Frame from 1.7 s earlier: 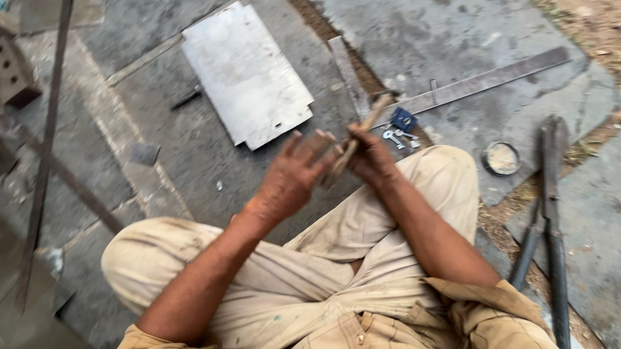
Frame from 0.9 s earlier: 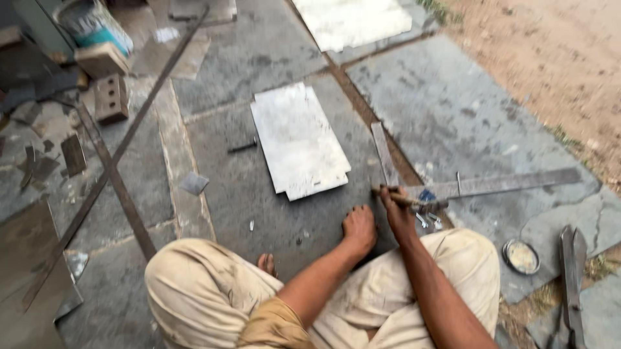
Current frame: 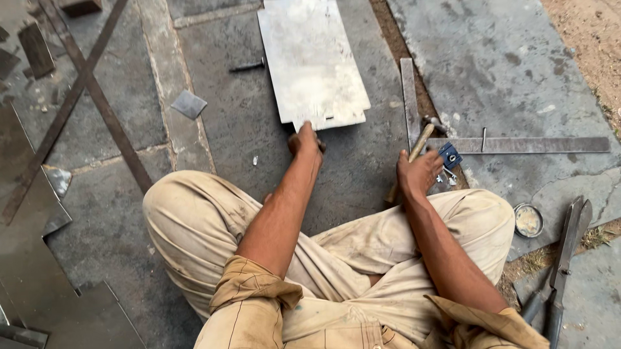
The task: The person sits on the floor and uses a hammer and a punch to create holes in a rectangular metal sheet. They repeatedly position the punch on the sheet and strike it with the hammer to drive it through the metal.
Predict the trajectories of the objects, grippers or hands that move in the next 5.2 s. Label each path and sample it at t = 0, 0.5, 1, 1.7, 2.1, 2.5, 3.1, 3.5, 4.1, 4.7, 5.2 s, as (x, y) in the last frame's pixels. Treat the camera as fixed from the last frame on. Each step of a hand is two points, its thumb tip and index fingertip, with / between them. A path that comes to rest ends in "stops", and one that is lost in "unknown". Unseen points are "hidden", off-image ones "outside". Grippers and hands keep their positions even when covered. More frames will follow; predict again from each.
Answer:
ball-peen hammer with wooden handle: (415, 153) (411, 155) (411, 155) (416, 150) (413, 157) (407, 147) (398, 134) (395, 134) (356, 141) (383, 136) (389, 132)
steel punch: hidden hidden hidden (312, 116) (327, 99) (330, 106) (331, 108) (333, 112) (332, 113) (328, 110) (326, 111)
notched rectangular metal sheet: (312, 60) (314, 43) (307, 54) (327, 77) stops
rectangular steel block: hidden (348, 107) (338, 185) (342, 193) stops
left hand: (308, 119)/(312, 127) (325, 89)/(327, 100) (321, 127)/(326, 132) (311, 118)/(311, 114) (326, 111)/(326, 102) (322, 117)/(331, 109) (324, 117)/(332, 111) (326, 118)/(334, 114) (328, 120)/(332, 119) (324, 119)/(326, 114) (322, 121)/(323, 116)
right hand: (399, 149)/(423, 147) (321, 127)/(327, 97) (335, 197)/(336, 172) (388, 164)/(413, 144) (400, 163)/(411, 163) (394, 158)/(402, 158) (384, 151)/(394, 148) (393, 169)/(391, 175) (365, 169)/(374, 172) (378, 173)/(382, 188) (381, 170)/(382, 183)

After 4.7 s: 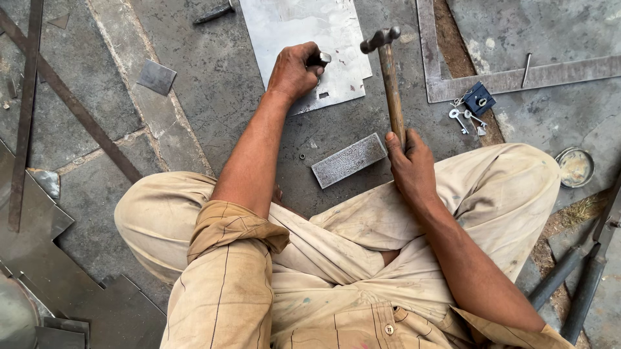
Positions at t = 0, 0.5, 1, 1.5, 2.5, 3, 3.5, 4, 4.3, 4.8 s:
ball-peen hammer with wooden handle: (391, 92) (397, 87) (416, 71) (486, 144) (611, 171) (372, 95) (410, 75) (374, 90) (366, 101) (413, 73)
steel punch: (320, 60) (317, 62) (317, 62) (318, 66) (310, 65) (299, 61) (301, 62) (308, 68) (295, 64) (295, 64)
left hand: (320, 69)/(322, 62) (317, 71)/(318, 65) (317, 72)/(317, 66) (317, 73)/(317, 70) (313, 72)/(310, 69) (307, 70)/(302, 66) (308, 71)/(303, 68) (309, 74)/(307, 74) (305, 69)/(298, 69) (304, 71)/(297, 70)
right hand: (389, 134)/(394, 150) (392, 131)/(394, 145) (404, 127)/(406, 141) (452, 141)/(452, 132) (537, 153)/(520, 137) (380, 146)/(389, 157) (404, 132)/(404, 143) (377, 129)/(382, 138) (375, 139)/(386, 153) (404, 132)/(403, 141)

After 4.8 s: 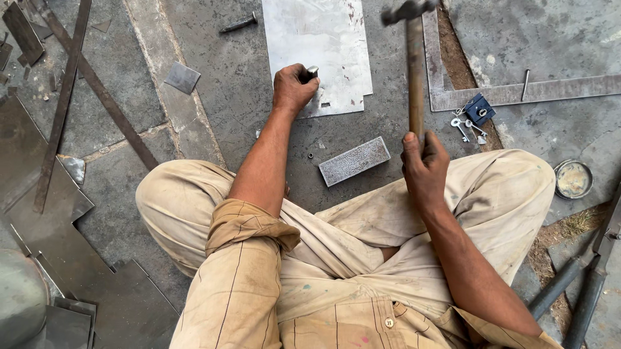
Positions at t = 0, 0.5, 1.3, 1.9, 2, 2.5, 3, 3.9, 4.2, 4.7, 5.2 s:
ball-peen hammer with wooden handle: (415, 78) (563, 134) (343, 197) (343, 197) (343, 197) (343, 197) (345, 174) (554, 93) (439, 97) (361, 100) (477, 52)
steel punch: (309, 73) (316, 78) (298, 82) (285, 86) (284, 83) (277, 55) (292, 74) (295, 74) (300, 77) (292, 75) (290, 76)
notched rectangular metal sheet: (316, 39) (316, 39) (316, 39) (311, 34) (313, 34) (347, 31) (342, 43) stops
left hand: (316, 80)/(310, 79) (318, 83)/(314, 84) (283, 85)/(281, 95) (291, 82)/(282, 99) (289, 80)/(281, 96) (288, 54)/(279, 60) (300, 81)/(292, 80) (302, 80)/(297, 80) (305, 82)/(300, 82) (300, 78)/(291, 78) (298, 81)/(292, 82)
right hand: (406, 134)/(406, 144) (478, 143)/(472, 136) (357, 133)/(368, 131) (352, 85)/(371, 97) (353, 91)/(370, 101) (342, 155)/(352, 151) (352, 202)/(359, 190) (515, 112)/(510, 109) (551, 118)/(536, 107) (373, 141)/(384, 140) (455, 123)/(458, 119)

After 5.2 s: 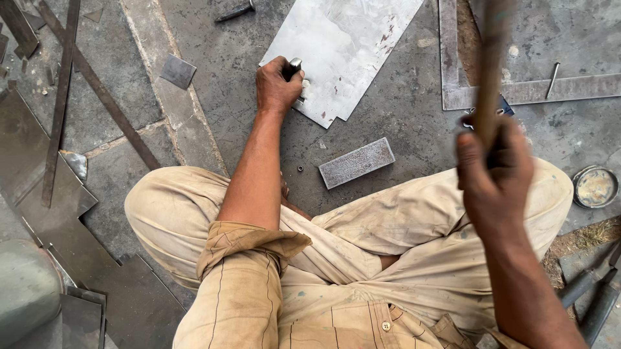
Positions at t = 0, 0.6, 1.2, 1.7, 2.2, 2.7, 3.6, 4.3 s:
ball-peen hammer with wooden handle: (492, 63) (344, 94) (348, 218) (348, 218) (348, 218) (335, 202) (378, 154) hidden
steel punch: (292, 67) (298, 73) hidden hidden (269, 48) (282, 31) (289, 32) (297, 39)
notched rectangular metal sheet: (344, 39) (344, 39) (344, 28) (332, 17) (369, 39) (379, 35) stops
left hand: (300, 73)/(294, 73) (304, 73)/(297, 78) (274, 76)/(281, 87) (268, 70)/(273, 87) (275, 40)/(275, 52) (293, 34)/(285, 37) (298, 41)/(291, 38) (300, 44)/(297, 46)
right hand: (464, 136)/(468, 130) (358, 130)/(371, 134) (363, 141)/(378, 135) (336, 58)/(347, 61) (343, 98)/(343, 103) (354, 235)/(363, 217) (382, 206)/(386, 196) (550, 119)/(535, 108)

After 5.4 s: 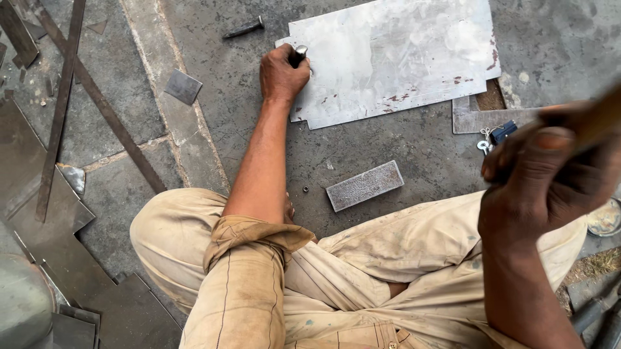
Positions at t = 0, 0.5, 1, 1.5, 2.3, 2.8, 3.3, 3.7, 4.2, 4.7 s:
ball-peen hammer with wooden handle: (594, 121) (367, 97) (407, 81) (496, 75) (459, 101) (572, 81) (392, 105) (419, 92) (440, 79) (381, 111)
steel punch: (298, 54) (292, 53) (281, 52) (317, 52) (329, 69) (338, 72) (330, 71) (327, 71) (330, 74) (332, 76)
notched rectangular metal sheet: (390, 58) (390, 58) (389, 55) (410, 47) (408, 61) stops
left hand: (303, 59)/(299, 58) (298, 59)/(290, 58) (289, 57)/(274, 52) (327, 62)/(317, 58) (338, 77)/(329, 73) (341, 80)/(334, 77) (335, 77)/(330, 75) stops
right hand: (535, 140)/(525, 134) (375, 140)/(380, 150) (396, 116)/(396, 112) (432, 122)/(438, 117) (425, 122)/(423, 134) (497, 146)/(484, 141) (391, 138)/(396, 151) (411, 124)/(409, 134) (433, 122)/(431, 132) (383, 146)/(392, 156)

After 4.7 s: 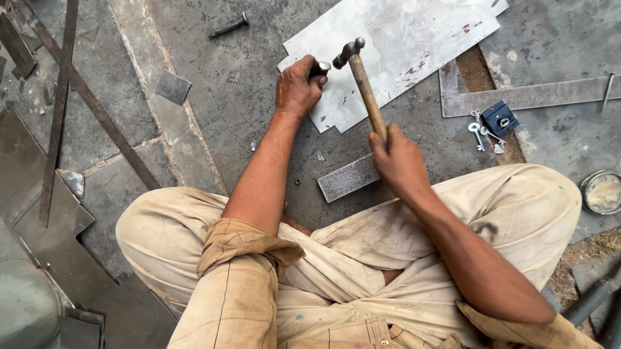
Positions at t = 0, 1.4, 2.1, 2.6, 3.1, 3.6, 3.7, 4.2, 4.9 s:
ball-peen hammer with wooden handle: (369, 99) (371, 124) (388, 122) (416, 127) (427, 131) (465, 114) (522, 120) (360, 146) (342, 218)
steel punch: (320, 69) (316, 71) (322, 70) (326, 69) (326, 83) (328, 84) (330, 85) (327, 85) (303, 54)
notched rectangular metal sheet: (390, 48) (390, 48) (369, 47) (368, 56) stops
left hand: (323, 74)/(319, 72) (319, 74)/(312, 69) (298, 68)/(281, 60) (331, 78)/(323, 71) (331, 94)/(328, 85) (331, 94)/(328, 87) (330, 94)/(327, 88) (326, 89)/(323, 82) (308, 61)/(292, 52)
right hand: (373, 134)/(383, 144) (374, 164)/(391, 165) (394, 163)/(404, 134) (410, 174)/(420, 154) (416, 184)/(428, 158) (444, 186)/(459, 159) (481, 194)/(500, 166) (366, 194)/(376, 192) (372, 102)/(383, 116)

